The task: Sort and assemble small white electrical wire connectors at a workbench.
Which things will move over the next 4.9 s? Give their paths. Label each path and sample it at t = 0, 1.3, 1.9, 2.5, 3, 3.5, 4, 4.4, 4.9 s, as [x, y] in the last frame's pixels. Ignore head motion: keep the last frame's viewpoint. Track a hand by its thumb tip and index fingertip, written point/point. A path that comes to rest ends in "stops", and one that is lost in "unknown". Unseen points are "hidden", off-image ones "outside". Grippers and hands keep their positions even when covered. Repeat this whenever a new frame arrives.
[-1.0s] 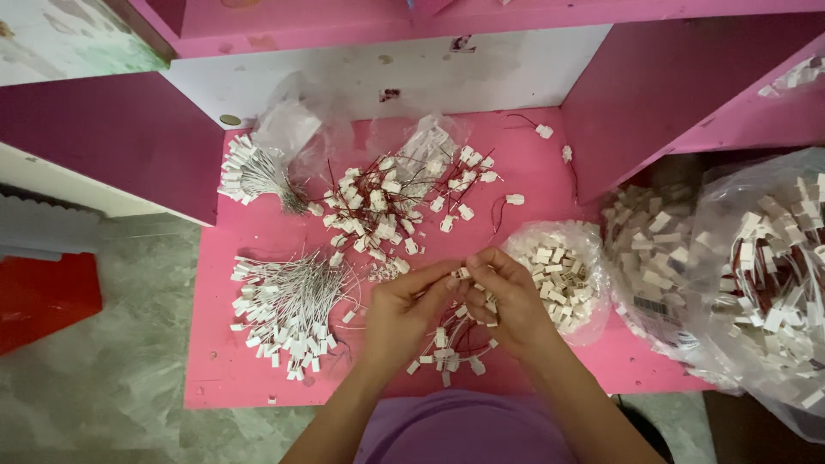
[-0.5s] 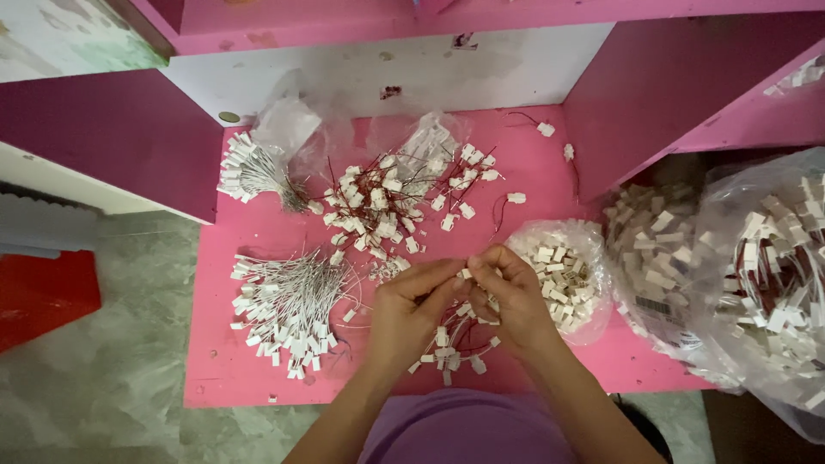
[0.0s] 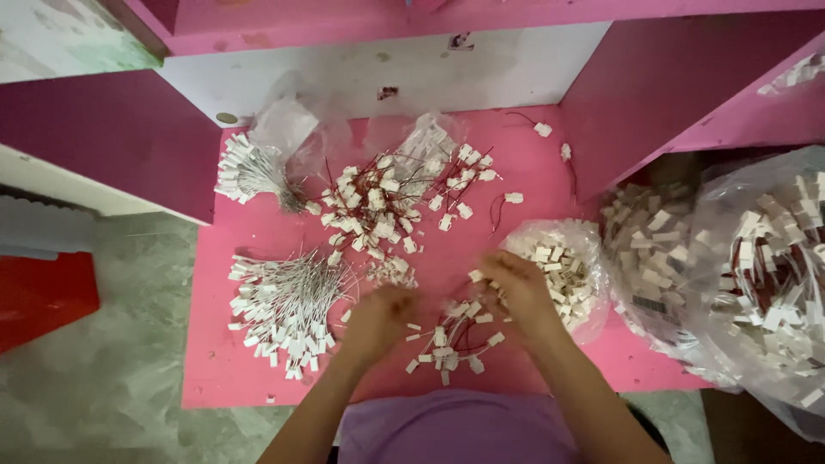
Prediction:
small white connector housing: [476, 276] hidden [477, 281] [474, 286] [473, 282] [469, 274] [455, 284] stops
white two-wire lead with plug: hidden [414, 251] [433, 305] [430, 314] [428, 311] [452, 287] [441, 296] [432, 304] [426, 314]
left hand: [414, 309]/[422, 294] [424, 267]/[429, 266] [445, 277]/[456, 280] [455, 288]/[457, 303] [452, 280]/[460, 295] [444, 296]/[448, 304] [445, 294]/[444, 304] [444, 288]/[446, 300] [443, 290]/[446, 296]
right hand: [482, 259]/[479, 267] [440, 285]/[432, 283] [476, 254]/[463, 257] [468, 259]/[460, 265] [467, 258]/[459, 265] [474, 251]/[465, 271] [451, 266]/[445, 272] [457, 263]/[449, 266] [456, 262]/[449, 273]

